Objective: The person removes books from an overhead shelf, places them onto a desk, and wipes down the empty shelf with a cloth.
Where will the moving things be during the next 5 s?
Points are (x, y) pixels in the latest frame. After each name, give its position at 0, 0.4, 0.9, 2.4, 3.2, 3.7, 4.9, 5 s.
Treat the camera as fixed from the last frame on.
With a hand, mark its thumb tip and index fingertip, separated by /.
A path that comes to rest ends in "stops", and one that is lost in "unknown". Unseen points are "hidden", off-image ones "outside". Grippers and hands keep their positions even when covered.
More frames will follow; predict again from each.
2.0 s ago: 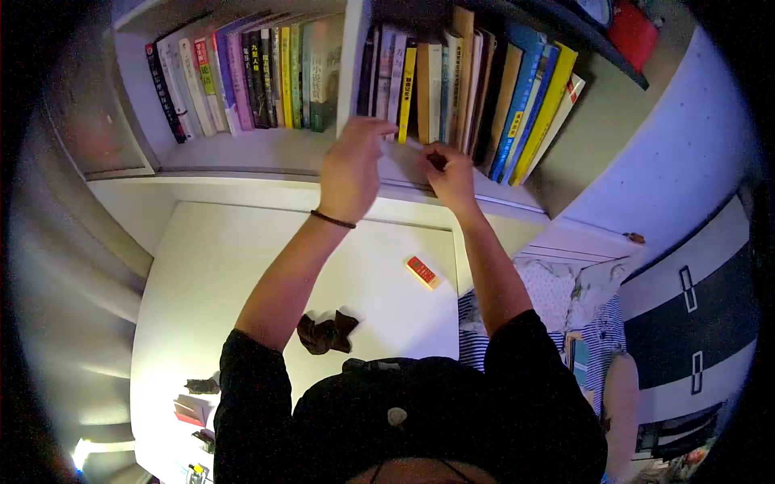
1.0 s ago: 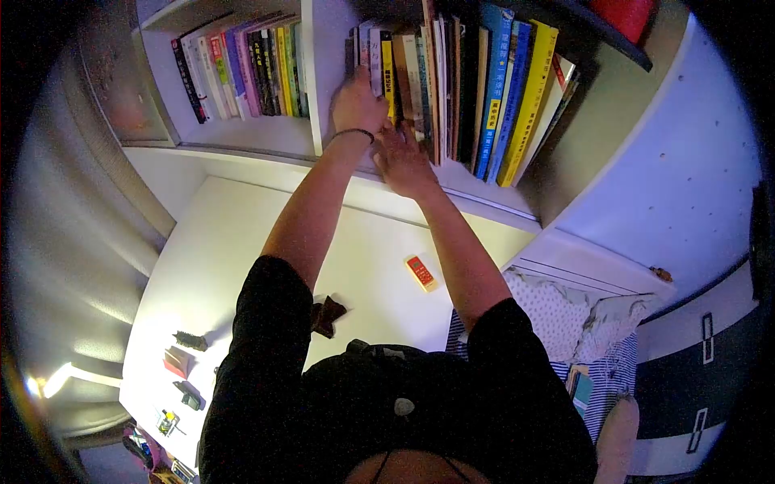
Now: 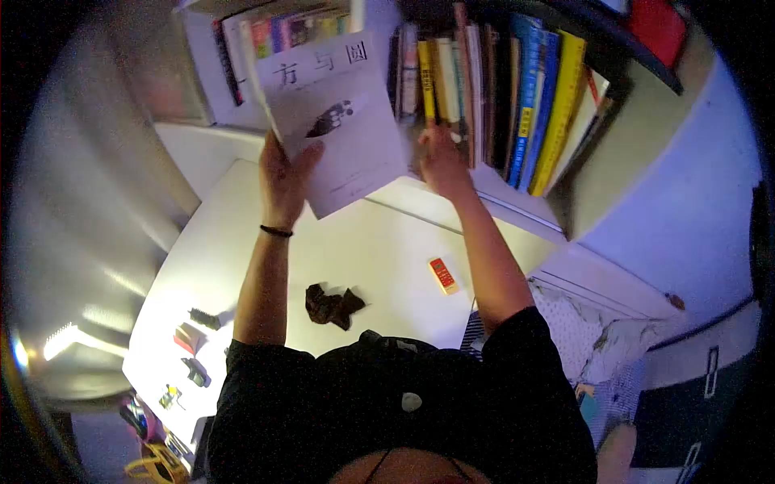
white paperback with black Chinese title: (333, 121) (257, 111) (340, 50) (374, 60) (358, 74) (348, 84) stops
small white box: hidden hidden (227, 362) (227, 362) (227, 362) (227, 362) (198, 405) (197, 426)
left hand: (320, 142)/(304, 116) (254, 131)/(237, 118) (339, 88)/(323, 74) (350, 94)/(349, 94) (325, 371)/(327, 378) (318, 387)/(318, 384) (213, 411)/(197, 418) (211, 426)/(203, 439)
right hand: (426, 158)/(424, 124) (431, 154)/(427, 120) (431, 156)/(431, 131) (434, 161)/(427, 139) (415, 146)/(422, 140) (406, 153)/(420, 151) (447, 146)/(457, 130) (440, 144)/(454, 132)

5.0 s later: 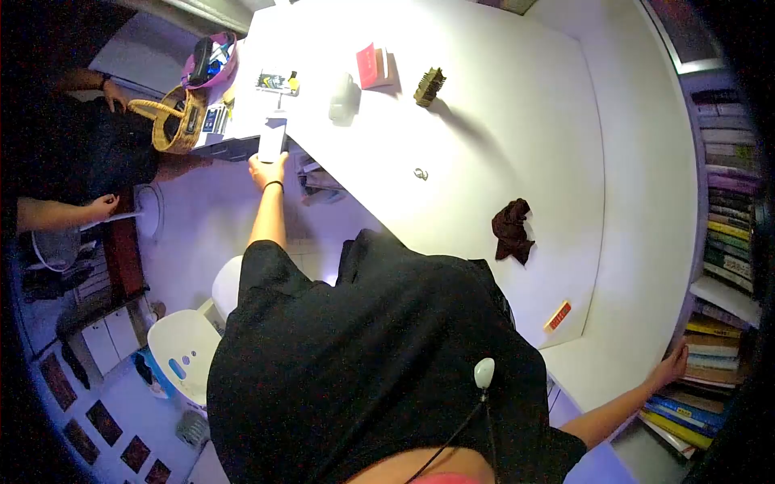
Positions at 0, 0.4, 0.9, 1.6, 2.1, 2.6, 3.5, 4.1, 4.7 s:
small white box: (272, 140) (245, 126) hidden hidden hidden hidden hidden hidden hidden
left hand: (286, 155)/(259, 154) (266, 135)/(235, 147) (406, 212)/(394, 218) (546, 285)/(541, 282) (693, 316)/(692, 308) (695, 303)/(696, 296) (687, 290)/(687, 280) (719, 255)/(721, 246) (696, 249)/(697, 245)
right hand: (681, 341)/(684, 342) (681, 342)/(684, 340) (680, 346)/(682, 342) (654, 424)/(641, 431) (654, 417)/(641, 421) (654, 418)/(641, 422) (652, 414)/(639, 423) (654, 415)/(640, 423) (656, 408)/(647, 412)

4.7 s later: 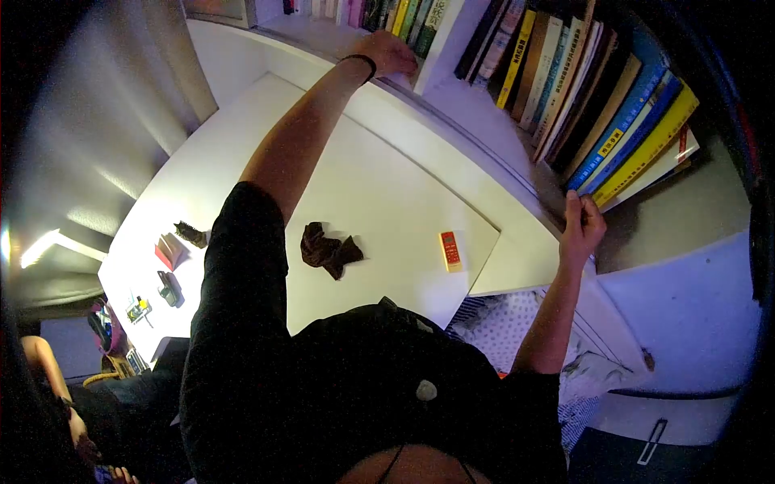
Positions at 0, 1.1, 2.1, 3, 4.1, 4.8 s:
miniature pagoda model: (190, 234) (190, 234) (187, 95) outside outside outside
left hand: (402, 70)/(402, 66) (205, 268)/(209, 275) (192, 96)/(184, 89) outside (295, 24)/(296, 26) (506, 138)/(499, 140)
right hand: (572, 193)/(571, 210) (579, 185)/(580, 183) (576, 191)/(572, 199) (576, 190)/(571, 198) (570, 190)/(567, 202) (571, 208)/(576, 226)

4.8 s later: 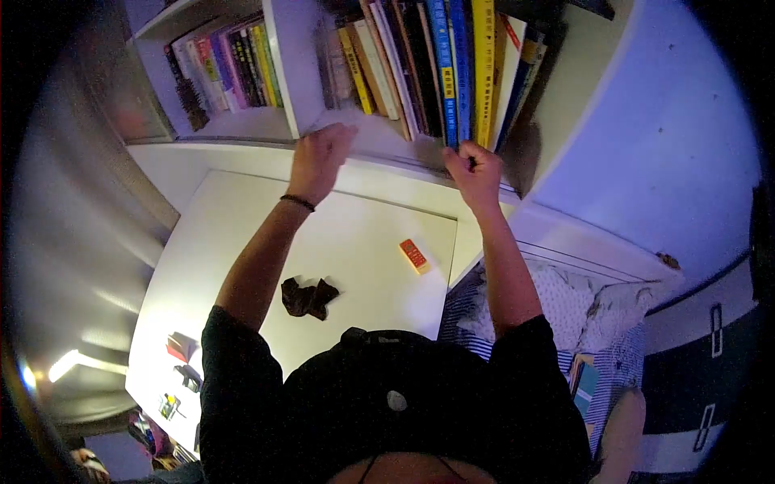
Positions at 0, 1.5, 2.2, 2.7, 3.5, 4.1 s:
pink plush toy: hidden (307, 360) (311, 374) (295, 324) hidden hidden
dark brown cloth: (309, 298) (309, 298) (309, 298) (309, 298) (335, 311) (265, 330)
left hand: (349, 135)/(351, 140) (381, 404)/(404, 438) (396, 418)/(422, 455) (333, 311)/(346, 321) (334, 323)/(333, 316) (254, 340)/(247, 331)
right hand: (446, 156)/(461, 168) (470, 144)/(465, 144) (469, 146)/(464, 146) (469, 146)/(466, 146) (460, 144)/(460, 141) (469, 142)/(476, 138)

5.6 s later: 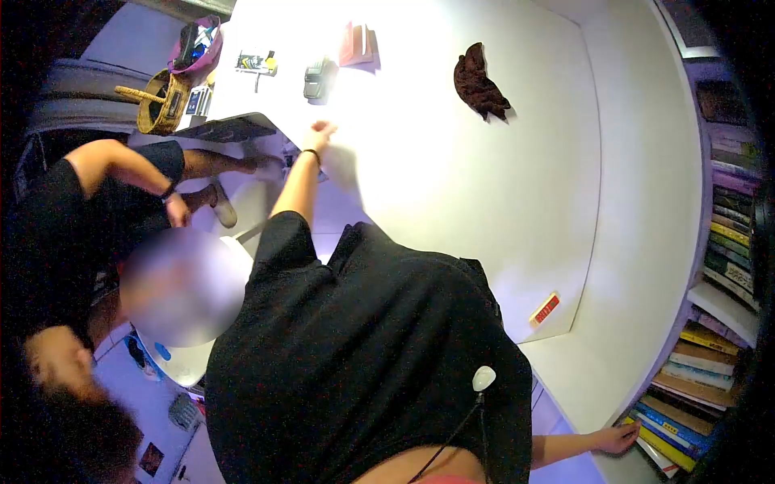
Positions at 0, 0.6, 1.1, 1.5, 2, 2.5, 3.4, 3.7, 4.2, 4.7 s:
small metal ring: (325, 125) (278, 93) hidden hidden hidden hidden hidden hidden hidden hidden
bunch of notebooks with black cover: (690, 396) (690, 396) (690, 396) (690, 396) (690, 396) (690, 396) (698, 402) (698, 406) (693, 424) (700, 417)
left hand: (337, 125)/(333, 126) (287, 92)/(283, 93) (312, 119)/(315, 123) (426, 180)/(409, 188) (673, 289)/(679, 294) (666, 416)/(703, 387) (683, 401)/(707, 380) (681, 405)/(707, 384) (676, 423)/(705, 416) (681, 417)/(712, 401)
right hand: (638, 426)/(641, 421) (638, 425)/(642, 420) (637, 424)/(641, 423) (625, 429)/(634, 425) (634, 426)/(626, 427) (633, 442)/(631, 435) (689, 441)/(697, 437) (678, 452)/(685, 451) stops

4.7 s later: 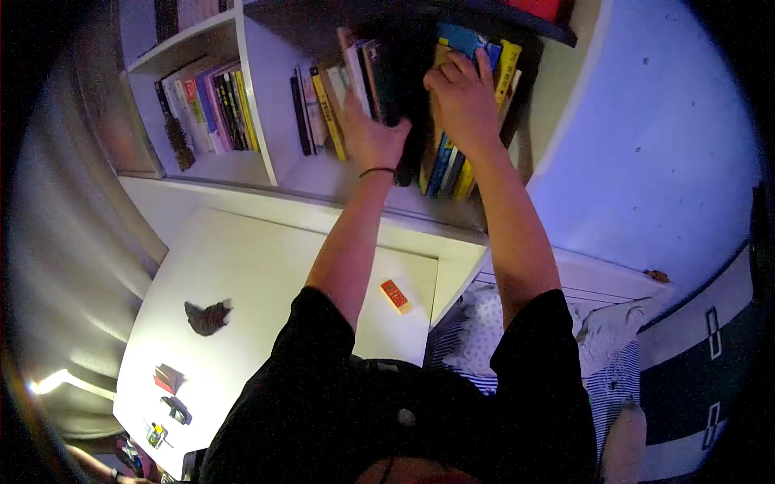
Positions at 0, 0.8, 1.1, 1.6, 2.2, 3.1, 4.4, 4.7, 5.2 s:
bunch of notebooks with black cover: (378, 91) (234, 329) (229, 338) (285, 333) stops
bunch of books with light blue cover: (332, 106) (332, 106) (332, 106) (332, 106) (346, 110) (220, 210) (275, 337) stops
bunch of books with pale pink cover: (306, 110) (306, 110) (306, 110) (306, 110) (306, 110) (306, 110) (318, 116) (324, 88) (317, 124)
bunch of large blue and yellow textbooks: (469, 111) (457, 161) (469, 152) (464, 153) (464, 118) (458, 140) (464, 124) (465, 114) (465, 127)
left hand: (401, 121)/(345, 90) (215, 349)/(204, 331) (239, 351)/(235, 347) (236, 337)/(211, 333) (366, 137)/(325, 119) (191, 266)/(194, 241) (324, 149)/(286, 121) (340, 118)/(303, 103) (309, 139)/(272, 119)
right hand: (441, 89)/(432, 78) (417, 114)/(412, 93) (429, 96)/(428, 73) (424, 104)/(420, 83) (432, 106)/(425, 98) stops

